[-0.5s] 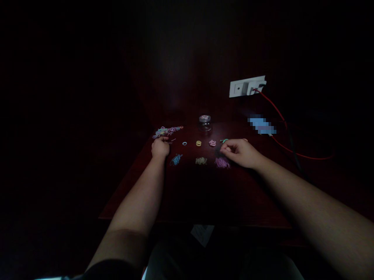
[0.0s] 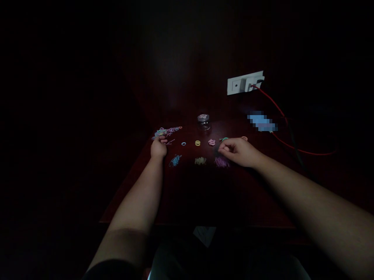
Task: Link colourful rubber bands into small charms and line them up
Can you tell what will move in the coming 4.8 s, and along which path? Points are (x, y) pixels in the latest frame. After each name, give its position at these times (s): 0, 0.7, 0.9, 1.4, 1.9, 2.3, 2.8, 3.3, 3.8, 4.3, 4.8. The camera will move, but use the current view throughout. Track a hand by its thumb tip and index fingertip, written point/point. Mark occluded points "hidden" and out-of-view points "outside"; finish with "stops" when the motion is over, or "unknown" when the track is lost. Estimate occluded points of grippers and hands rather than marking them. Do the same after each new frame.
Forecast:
small pink rubber band: (171, 142) (175, 141) (180, 136) (232, 153) (246, 143) (241, 142) (233, 142) (229, 141) (227, 142) stops
left hand: (162, 144)/(165, 138) (172, 141)/(172, 142) (176, 137)/(176, 139) (219, 153)/(217, 153) (225, 144)/(224, 145) (223, 144)/(223, 143) (224, 144)/(225, 144) (223, 144)/(226, 145) (224, 146)/(224, 147) (221, 143)/(222, 143) (220, 143)/(221, 144)
right hand: (220, 152)/(222, 155) (233, 131)/(235, 139) (245, 122)/(241, 130) (282, 110)/(264, 111) (239, 130)/(236, 134) (226, 146)/(225, 145) (227, 143)/(227, 145) (228, 140)/(229, 144) (225, 143)/(227, 144) (225, 142)/(228, 146) (227, 141)/(226, 143)

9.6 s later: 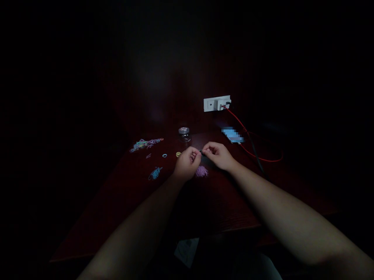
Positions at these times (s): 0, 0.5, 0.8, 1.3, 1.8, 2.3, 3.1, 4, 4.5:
small pink rubber band: (202, 152) (208, 157) (220, 158) (219, 160) hidden hidden hidden hidden hidden
left hand: (201, 154)/(200, 156) (204, 159)/(203, 160) (204, 159)/(204, 160) (201, 157)/(201, 158) (138, 159)/(137, 157) (147, 157)/(147, 158) (145, 154)/(145, 156) stops
right hand: (203, 152)/(204, 154) (213, 154)/(211, 156) (222, 157)/(220, 158) (224, 158)/(218, 158) (217, 152)/(212, 153) (213, 150)/(211, 151) (213, 149)/(210, 150) (211, 149)/(207, 151) (211, 149)/(207, 152)

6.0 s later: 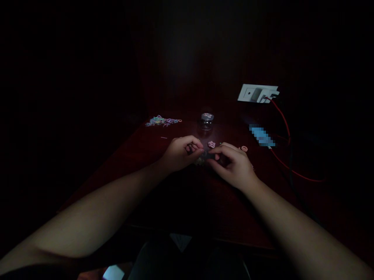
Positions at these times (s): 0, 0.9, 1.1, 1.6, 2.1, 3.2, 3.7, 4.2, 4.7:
small pink rubber band: (205, 152) (206, 154) (207, 154) (209, 155) (212, 153) stops
left hand: (203, 151)/(202, 149) (204, 151)/(203, 149) (204, 153)/(204, 151) (207, 156)/(209, 152) (209, 152)/(210, 151) (208, 151)/(209, 150) (212, 154)/(211, 151) stops
right hand: (210, 160)/(209, 155) (211, 157)/(209, 157) (213, 155)/(211, 157) (212, 157)/(212, 158) (212, 161)/(215, 149) (215, 153)/(212, 152) (218, 151)/(217, 153) (218, 152)/(217, 152) (215, 156)/(214, 152)

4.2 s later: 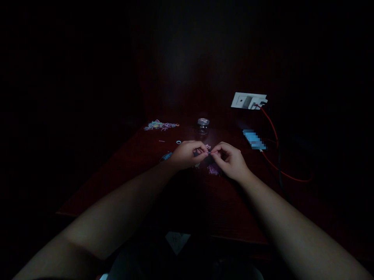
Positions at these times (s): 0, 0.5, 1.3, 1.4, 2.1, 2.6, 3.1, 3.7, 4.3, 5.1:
left hand: (207, 155)/(208, 154) (207, 155)/(207, 154) (206, 153)/(206, 153) (205, 153)/(206, 152) (205, 154)/(204, 153) (206, 154)/(205, 154) (205, 154)/(203, 156) (206, 157)/(204, 157) (205, 156)/(202, 157) (205, 158)/(201, 159)

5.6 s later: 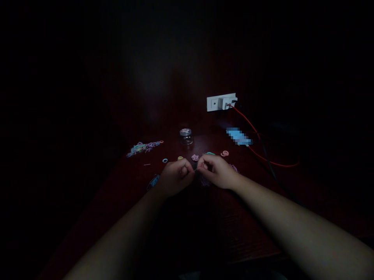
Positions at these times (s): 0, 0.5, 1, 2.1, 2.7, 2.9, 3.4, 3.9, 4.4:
small pink rubber band: (196, 170) (199, 166) (196, 170) (197, 167) (197, 167) (199, 165) (229, 155) (233, 165) (234, 166)
left hand: (193, 174)/(190, 175) (191, 170)/(188, 173) (194, 172)/(191, 174) (193, 171)/(192, 172) (189, 168)/(187, 169) (179, 163)/(177, 164) (149, 164)/(146, 159) (150, 165)/(150, 165) (149, 162)/(148, 162)
right hand: (198, 169)/(200, 171) (202, 165)/(202, 167) (198, 170)/(199, 171) (200, 167)/(200, 168) (201, 167)/(199, 168) (203, 163)/(202, 164) (233, 154)/(232, 156) (235, 164)/(234, 164) (236, 162)/(236, 164)

